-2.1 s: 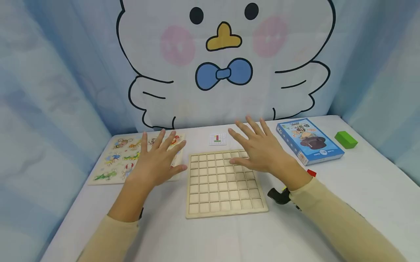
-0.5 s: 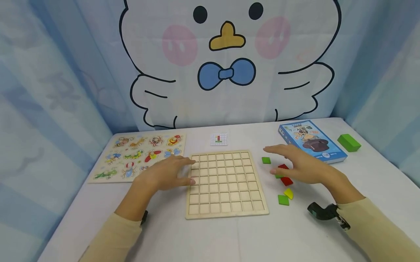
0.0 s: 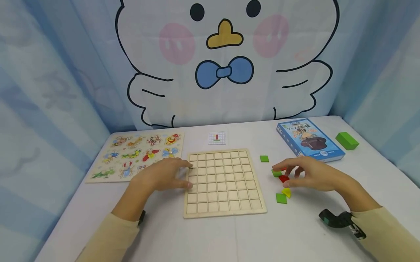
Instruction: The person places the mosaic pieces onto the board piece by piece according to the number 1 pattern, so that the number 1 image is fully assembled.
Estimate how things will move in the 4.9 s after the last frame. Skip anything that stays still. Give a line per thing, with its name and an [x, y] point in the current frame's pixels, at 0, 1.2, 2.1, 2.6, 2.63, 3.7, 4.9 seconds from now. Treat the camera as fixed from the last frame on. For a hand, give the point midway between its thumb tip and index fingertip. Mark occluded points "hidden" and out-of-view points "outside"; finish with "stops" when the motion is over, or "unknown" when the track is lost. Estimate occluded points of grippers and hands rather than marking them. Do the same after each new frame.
yellow triangle mosaic tile: [287, 192] [286, 190] [276, 171] hidden hidden [243, 159] [217, 152]
right hand: [277, 177] [282, 189] [275, 171] [261, 166] [261, 166] [241, 161] [215, 153]

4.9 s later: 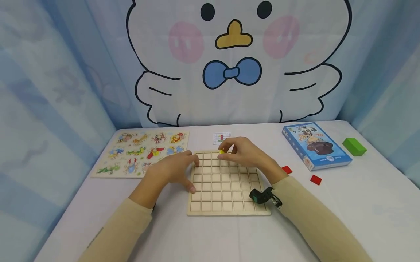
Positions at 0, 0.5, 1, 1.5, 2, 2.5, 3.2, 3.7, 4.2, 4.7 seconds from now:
yellow triangle mosaic tile: [222, 152] [218, 155] [217, 157] [215, 162] stops
right hand: [220, 154] [215, 158] [215, 159] [215, 160] [216, 160] [220, 160] [232, 161] [252, 165] [274, 171] [282, 177]

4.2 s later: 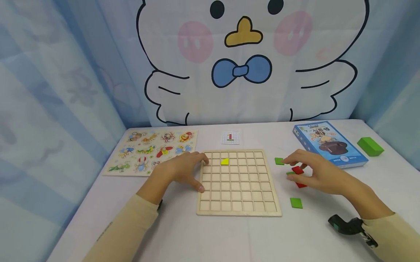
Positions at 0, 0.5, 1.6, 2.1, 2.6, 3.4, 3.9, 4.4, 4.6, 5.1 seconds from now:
red square mosaic tile: [301, 185] [301, 185] [300, 183] [298, 173] [291, 166] [270, 157] [258, 151] [248, 150] [244, 151] [237, 155]
right hand: [286, 171] [294, 177] [301, 182] [297, 173] [290, 167] [271, 157] [258, 152] [248, 151] [245, 151] [237, 154]

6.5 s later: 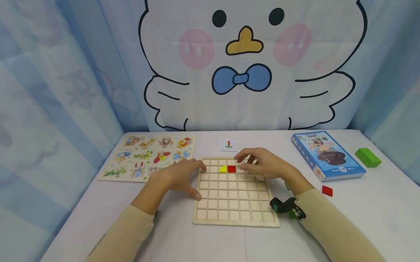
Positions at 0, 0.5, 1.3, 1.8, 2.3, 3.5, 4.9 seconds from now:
red square mosaic tile: [327, 191] [327, 191] [327, 191] [327, 191] [327, 191] [326, 188] [282, 166]
right hand: [239, 163] [257, 163] [292, 172] [307, 178] [319, 185] [321, 187] [280, 167]

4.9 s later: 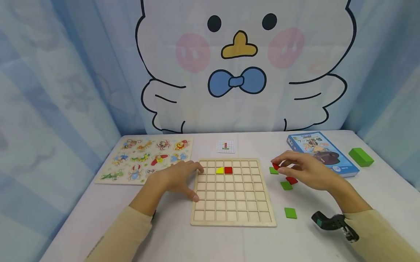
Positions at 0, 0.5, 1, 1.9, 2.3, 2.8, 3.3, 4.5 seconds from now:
red square mosaic tile: [276, 166] [262, 166] [252, 165] [232, 170] [230, 173] [228, 176] stops
right hand: [275, 167] [262, 166] [251, 167] [231, 171] [229, 172] [228, 176] [228, 175] [232, 176]

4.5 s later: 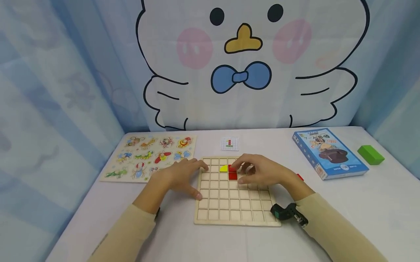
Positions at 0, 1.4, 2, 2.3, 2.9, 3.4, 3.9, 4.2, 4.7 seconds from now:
right hand: [236, 175] [249, 174] [270, 168] [279, 166] [289, 170] [295, 173] [296, 177] [296, 178] [297, 180]

